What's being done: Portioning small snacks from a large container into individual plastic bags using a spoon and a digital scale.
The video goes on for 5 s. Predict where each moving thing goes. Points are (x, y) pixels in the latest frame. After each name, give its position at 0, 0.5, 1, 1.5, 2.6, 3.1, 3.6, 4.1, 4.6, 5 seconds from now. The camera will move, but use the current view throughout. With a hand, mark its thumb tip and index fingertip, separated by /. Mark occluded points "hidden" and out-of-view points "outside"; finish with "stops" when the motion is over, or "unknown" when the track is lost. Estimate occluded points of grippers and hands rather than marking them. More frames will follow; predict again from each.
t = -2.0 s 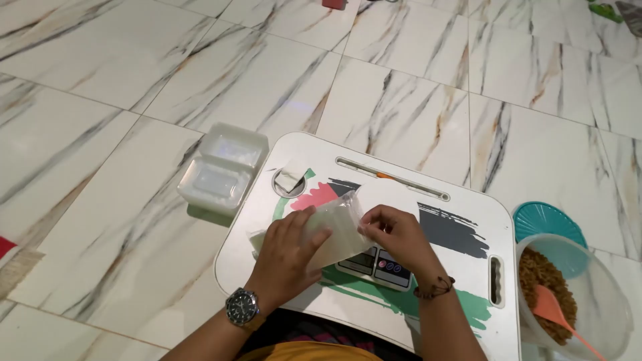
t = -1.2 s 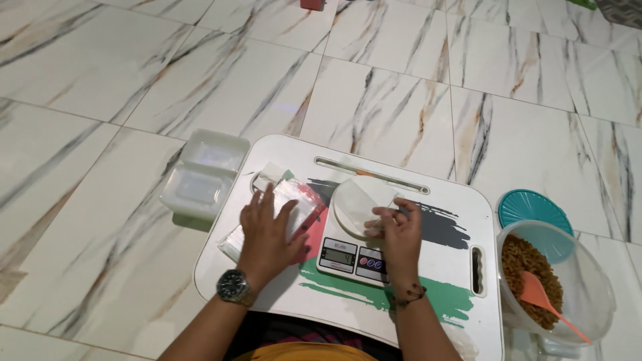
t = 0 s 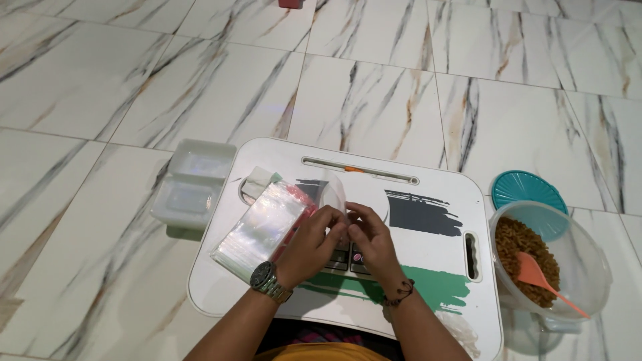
clear plastic snack bag: (334, 199) (336, 206) (340, 208) (342, 223) (342, 225) (336, 228) (345, 235) (339, 236) (323, 198) (334, 197)
orange plastic spoon: (539, 278) (539, 278) (539, 278) (539, 278) (539, 278) (539, 278) (539, 278) (539, 278) (541, 274) (544, 266)
left hand: (343, 225)/(344, 231) (343, 226)/(346, 234) (342, 226)/(338, 237) (362, 261)/(345, 197) (326, 229)/(335, 198) (314, 228)/(315, 199) (348, 246)/(349, 215) (349, 248)/(337, 219) (308, 184)/(335, 169) (323, 184)/(351, 169)
right hand: (349, 227)/(344, 205) (349, 226)/(346, 214) (353, 222)/(349, 243) (353, 228)/(354, 245) (348, 242)/(349, 215) (351, 243)/(354, 215) (344, 247)/(344, 223) (399, 240)/(394, 224) (539, 285)/(552, 297) (553, 288)/(553, 295)

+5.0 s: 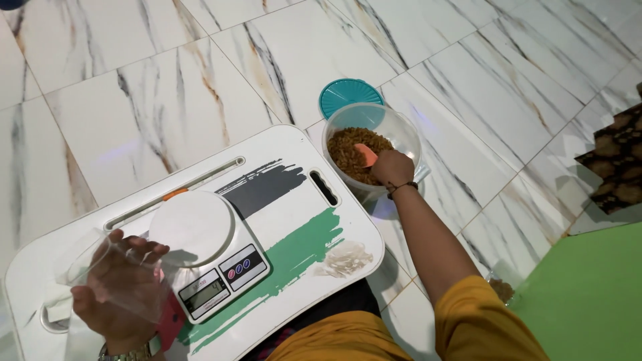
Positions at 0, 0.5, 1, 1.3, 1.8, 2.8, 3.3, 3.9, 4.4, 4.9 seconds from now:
clear plastic snack bag: (118, 279) (117, 276) (122, 280) (131, 291) (150, 290) (161, 279) (165, 295) (163, 290) stops
orange plastic spoon: (368, 155) (370, 145) (365, 143) (365, 143) (237, 166) (107, 249) (245, 145) (352, 147) (344, 155) (344, 151)
left hand: (79, 288)/(121, 231) (70, 284)/(121, 228) (72, 290)/(126, 230) (80, 286)/(112, 232) (92, 278)/(119, 231) (112, 270)/(155, 234) (105, 277)/(148, 228) (108, 270)/(151, 222) stops
right hand: (382, 167)/(386, 171) (386, 157)/(386, 170) (386, 154)/(380, 162) (385, 154)/(382, 161) (270, 168)/(271, 162) (160, 224)/(153, 212) (279, 156)/(278, 145) (371, 157)/(370, 161) (364, 162)/(364, 168) (365, 161)/(362, 170)

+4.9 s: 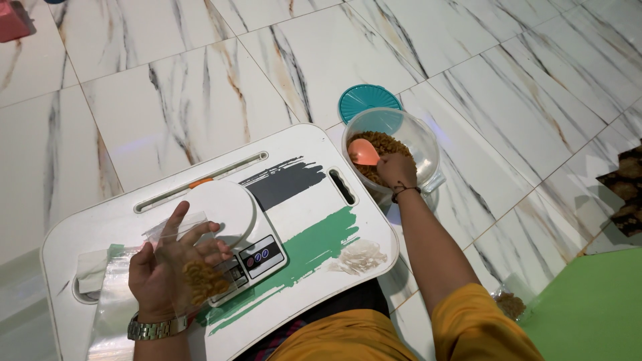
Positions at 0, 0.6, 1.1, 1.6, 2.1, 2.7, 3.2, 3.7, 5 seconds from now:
clear plastic snack bag: (196, 265) (195, 267) (193, 272) (184, 272) (177, 277) (190, 274) (184, 279) (199, 266) (201, 223)
orange plastic spoon: (365, 153) (370, 150) (214, 173) outside outside outside (382, 156) (352, 191) (352, 191)
left hand: (151, 244)/(189, 203) (149, 244)/(189, 204) (143, 254)/(178, 211) (135, 252)/(174, 218) (126, 256)/(159, 233) (132, 256)/(176, 211) (104, 263)/(177, 213) (152, 240)/(184, 209) (210, 240)/(208, 227)
right hand: (384, 165)/(381, 174) (392, 160)/(389, 168) (301, 154)/(300, 146) (181, 206)/(178, 195) (173, 215)/(167, 200) (207, 190)/(199, 177) (399, 164)/(406, 151) (342, 159)/(342, 154) (219, 243)/(226, 248)

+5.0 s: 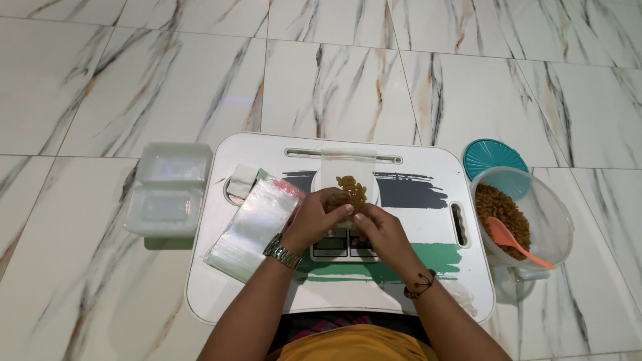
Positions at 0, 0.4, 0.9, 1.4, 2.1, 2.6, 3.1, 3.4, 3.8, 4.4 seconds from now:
clear plastic snack bag: (349, 191) (349, 193) (350, 193) (351, 197) (352, 197) (353, 199) (349, 194) (351, 195) (354, 199) (366, 204)
left hand: (351, 207)/(348, 197) (364, 219)/(352, 193) (355, 210)/(350, 196) (358, 214)/(352, 203) (357, 216)/(350, 191) (355, 212)/(351, 188) (352, 212)/(346, 186) (357, 213)/(349, 189) (355, 207)/(348, 200) (356, 209)/(354, 208)
right hand: (357, 214)/(354, 221) (364, 207)/(360, 211) (361, 210)/(357, 216) (362, 210)/(359, 217) (358, 218)/(358, 206) (357, 217)/(357, 208) (360, 213)/(359, 213) (363, 209)/(363, 209) (359, 211)/(358, 209) (382, 197)/(374, 193)

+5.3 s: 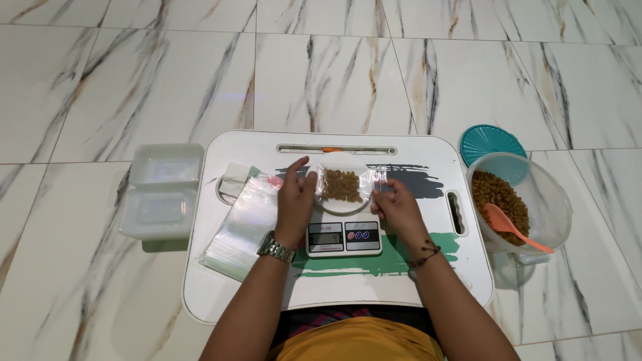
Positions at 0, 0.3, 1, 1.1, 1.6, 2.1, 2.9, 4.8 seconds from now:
clear plastic snack bag: (345, 186) (341, 182) (341, 182) (341, 182) (347, 184) (346, 190) (347, 202) outside
left hand: (310, 172)/(306, 161) (285, 166)/(296, 161) (269, 165)/(284, 160) (269, 166)/(284, 161) (275, 167)/(286, 161) (308, 170)/(325, 165) (342, 197)/(342, 185) unknown
right hand: (376, 192)/(378, 183) (387, 182)/(384, 178) (404, 179)/(392, 173) (403, 179)/(391, 174) (375, 195)/(385, 187) (384, 196)/(390, 192) (362, 210)/(361, 185) outside

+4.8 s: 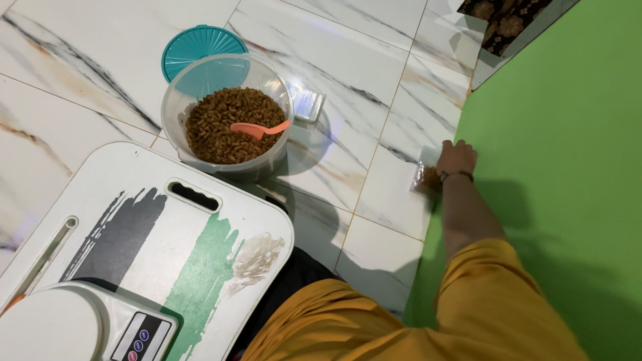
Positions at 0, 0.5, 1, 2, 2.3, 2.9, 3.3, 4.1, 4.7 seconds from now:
clear plastic bag: hidden hidden hidden hidden hidden hidden hidden outside (19, 340)
right hand: (442, 155)/(445, 147) (418, 178)/(427, 173) (390, 117)/(400, 107) outside outside outside outside outside (31, 302)/(15, 286)

